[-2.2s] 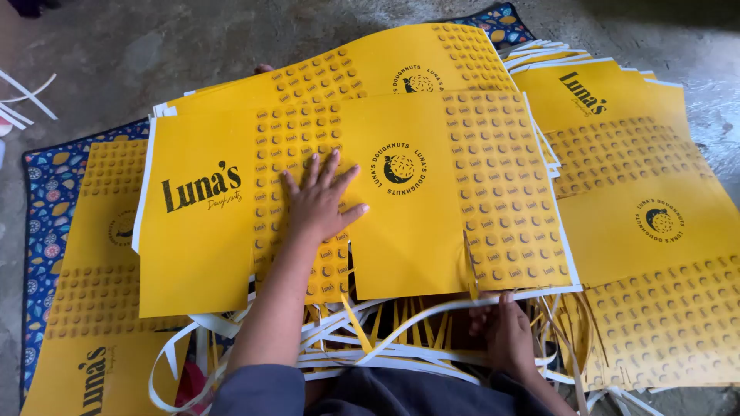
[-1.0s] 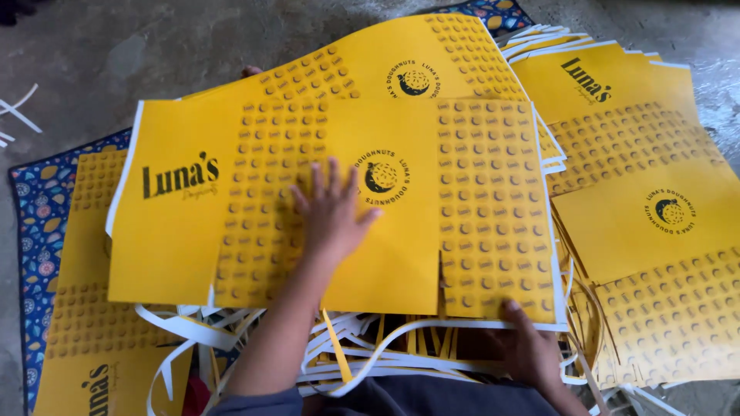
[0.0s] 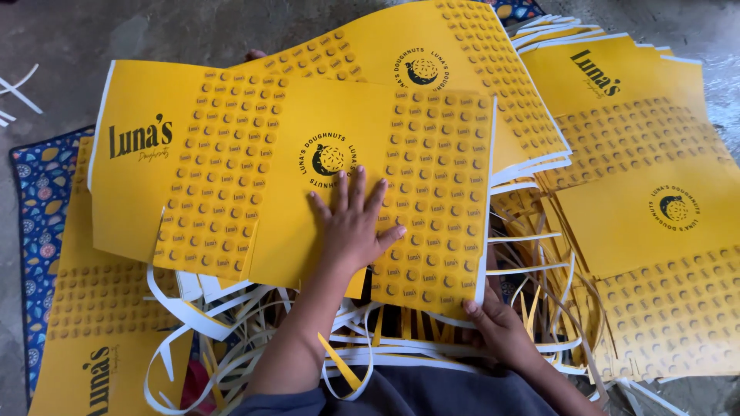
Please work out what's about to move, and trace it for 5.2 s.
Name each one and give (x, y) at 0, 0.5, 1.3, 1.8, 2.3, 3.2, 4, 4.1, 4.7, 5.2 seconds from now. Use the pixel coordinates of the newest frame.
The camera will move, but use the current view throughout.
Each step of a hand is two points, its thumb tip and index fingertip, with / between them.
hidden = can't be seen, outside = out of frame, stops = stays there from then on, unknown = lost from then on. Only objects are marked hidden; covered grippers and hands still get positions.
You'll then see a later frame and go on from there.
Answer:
yellow Luna's printed box sheet: (287, 185) (294, 179) (305, 189) (303, 188) (299, 183) (288, 186) (303, 202) (333, 208) (670, 159) outside
white paper trim strip: (480, 283) (471, 288) (489, 328) (481, 317) (499, 316) (520, 318) hidden hidden hidden hidden
left hand: (405, 224)/(382, 176) (399, 236)/(383, 186) (396, 254)/(390, 206) (393, 250)/(387, 209) (396, 253)/(390, 212) (399, 245)/(390, 204) (413, 238)/(395, 196) (435, 256)/(426, 214) (458, 266)/(456, 232) (444, 258)/(432, 224)
right hand: (468, 303)/(455, 285) (472, 316)/(450, 290) (496, 299)/(495, 319) (488, 238)/(473, 255) (494, 249)/(484, 257) (527, 264)/(528, 246) (468, 286)/(468, 283) (515, 267)/(514, 269) (677, 320)/(682, 327) (678, 344)/(675, 344)

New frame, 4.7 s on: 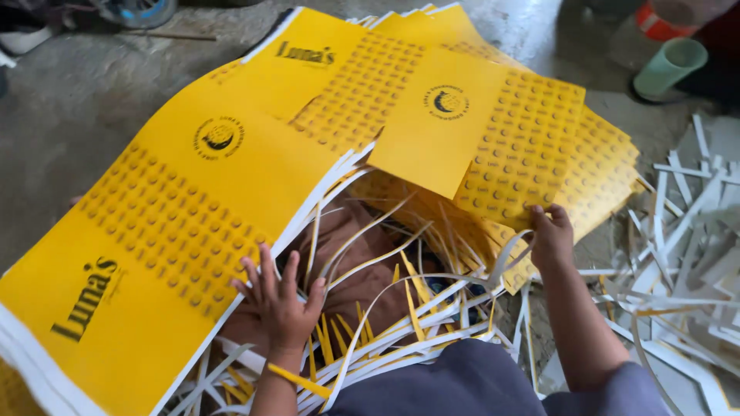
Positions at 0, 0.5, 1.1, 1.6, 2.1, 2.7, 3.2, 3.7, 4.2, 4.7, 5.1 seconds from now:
yellow Luna's printed box sheet: (410, 106) (480, 106) (474, 118) (258, 221) stops
yellow Luna's printed box sheet: (179, 202) (179, 202) (179, 202) (179, 202) (165, 229) (145, 241) (145, 251) (174, 247) (161, 247) (148, 249) (199, 166)
yellow Luna's printed box sheet: hidden hidden hidden hidden hidden hidden hidden hidden (233, 365) (184, 387) (116, 293)
left hand: (318, 278)/(296, 254) (310, 278)/(283, 256) (248, 304)/(207, 296) (199, 357)/(154, 349) (212, 375)/(177, 364) (150, 375)/outside outside outside (164, 408)/(149, 379) outside (111, 413)/(65, 410)
right hand: (536, 206)/(542, 210) (551, 223)/(550, 224) (557, 232)/(597, 229) (414, 222)/(428, 196) (234, 345)/(201, 340) (202, 321)/(192, 323) (222, 320)/(212, 326) (251, 365)/(227, 336) (222, 408)/(194, 353) (220, 387)/(196, 359) (264, 260)/(276, 280)

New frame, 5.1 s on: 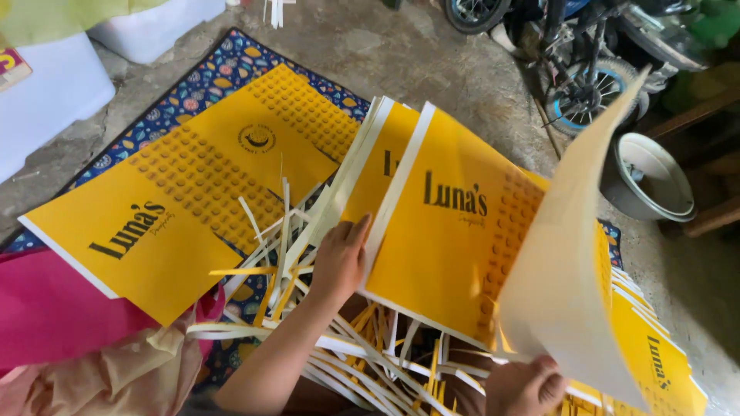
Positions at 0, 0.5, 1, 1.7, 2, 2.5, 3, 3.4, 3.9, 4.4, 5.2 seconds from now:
yellow Luna's printed box sheet: (572, 254) (669, 210) (572, 207) (484, 228) (482, 237) (492, 221) (493, 216) (506, 218) (505, 221) (510, 225) (512, 222)
yellow Luna's printed box sheet: (486, 237) (517, 245) (637, 343) stops
white paper trim strip: hidden hidden hidden hidden hidden hidden (407, 322) (411, 311) (397, 302) (396, 317) (410, 309)
left hand: (364, 243)/(370, 213) (425, 293)/(432, 261) (408, 261)/(418, 234) (386, 302)/(379, 291) (358, 288)/(349, 296) (350, 278)/(356, 286) (352, 284)/(359, 296) (361, 289)/(363, 293) (406, 322)/(406, 329) (407, 324)/(404, 329) (396, 302)/(399, 309)
right hand: (552, 357)/(535, 370) (633, 313)/(618, 312) (534, 314)/(517, 298) (548, 367)/(529, 337) (550, 355)/(531, 336) (446, 275)/(452, 247) (451, 264)/(454, 242) (457, 259)/(462, 238) (458, 257)/(461, 237) (459, 256)/(463, 238) (493, 273)/(495, 254)

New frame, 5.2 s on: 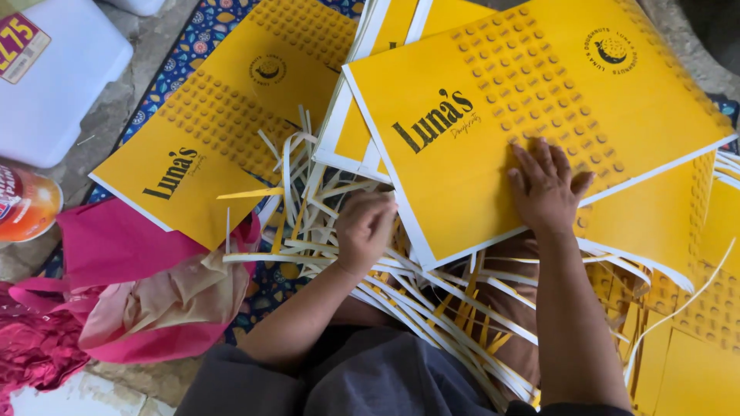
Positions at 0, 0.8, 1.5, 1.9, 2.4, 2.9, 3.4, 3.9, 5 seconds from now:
yellow Luna's printed box sheet: (543, 110) (548, 109) (558, 109) (558, 107) (561, 114) (549, 119) (556, 126) (560, 173) (530, 189)
white paper trim strip: (405, 214) (406, 219) (410, 219) (408, 222) (407, 223) (407, 240) (445, 257) (450, 261) (463, 287)
left hand: (389, 209)/(392, 215) (404, 212)/(401, 219) (413, 227)/(404, 224) (424, 238)/(422, 246) (410, 241)/(385, 214) (485, 186)/(480, 151) (479, 177)/(477, 138) (444, 201)/(455, 168) (517, 172)/(512, 127)
right hand: (514, 171)/(516, 149) (511, 166)/(518, 146) (515, 163)/(522, 143) (513, 164)/(520, 145) (525, 230)/(510, 235) (510, 227)/(498, 236) (501, 235)/(491, 249) (521, 252)/(507, 267) (535, 301)/(507, 304)

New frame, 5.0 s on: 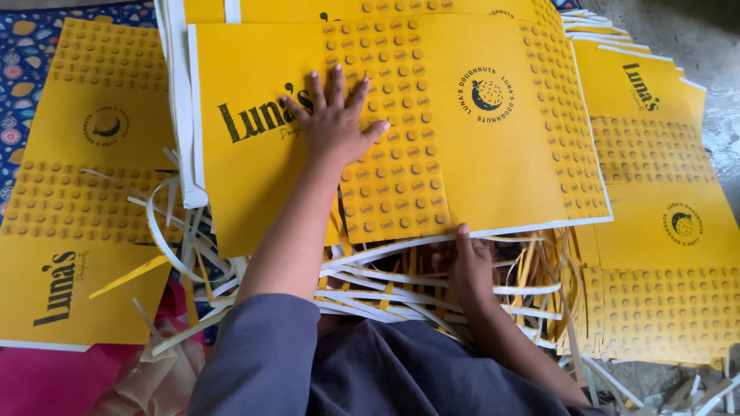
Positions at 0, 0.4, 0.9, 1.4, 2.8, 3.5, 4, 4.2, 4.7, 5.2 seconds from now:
yellow Luna's printed box sheet: (410, 127) (408, 134) (399, 150) (369, 150) (355, 148) (344, 151) (346, 140) stops
white paper trim strip: (399, 245) (399, 250) (422, 262) (420, 268) (457, 314) (435, 311) (448, 301) stops
left hand: (388, 118)/(365, 74) (386, 118)/(365, 77) (361, 135)/(349, 92) (432, 126)/(412, 81) (422, 136)/(408, 92) (415, 139)/(401, 97) (409, 133)/(397, 91) stops
right hand: (464, 226)/(443, 240) (453, 238)/(437, 254) (517, 244)/(503, 258) (463, 256)/(452, 283) (533, 305)/(513, 315) (523, 268)/(509, 279) (539, 272)/(519, 282) (520, 257)/(509, 259) (526, 264)/(520, 268) (544, 207)/(529, 209)

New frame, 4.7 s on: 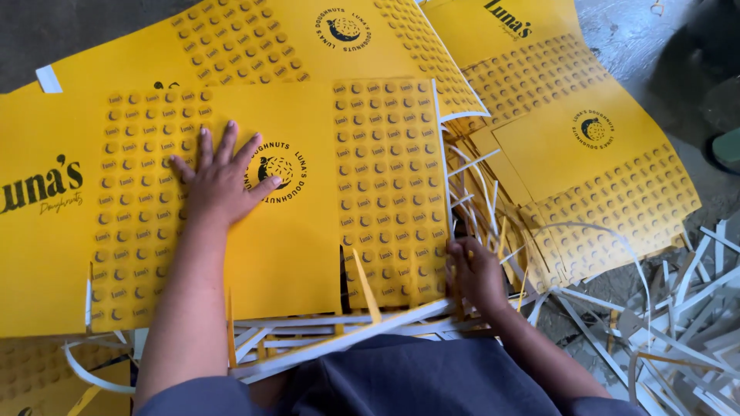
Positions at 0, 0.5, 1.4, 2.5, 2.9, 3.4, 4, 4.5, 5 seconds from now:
yellow Luna's printed box sheet: (225, 206) (221, 207) (216, 196) (214, 186) (220, 196) (334, 156) (569, 119) (573, 122) (578, 110)
left hand: (280, 176)/(257, 137) (278, 178)/(259, 140) (280, 176)/(261, 138) (280, 175)/(261, 137) (277, 162)/(253, 126) (325, 175)/(301, 122) (346, 189)/(328, 140) (333, 190)/(316, 146) (251, 248)/(221, 217)
right hand: (454, 243)/(452, 248) (441, 186)/(435, 191) (444, 194)/(446, 197) (476, 105)/(467, 117) (453, 171)/(452, 158) (534, 194)/(533, 199) (627, 268)/(622, 265) (625, 243)/(661, 244) (463, 169)/(472, 147)

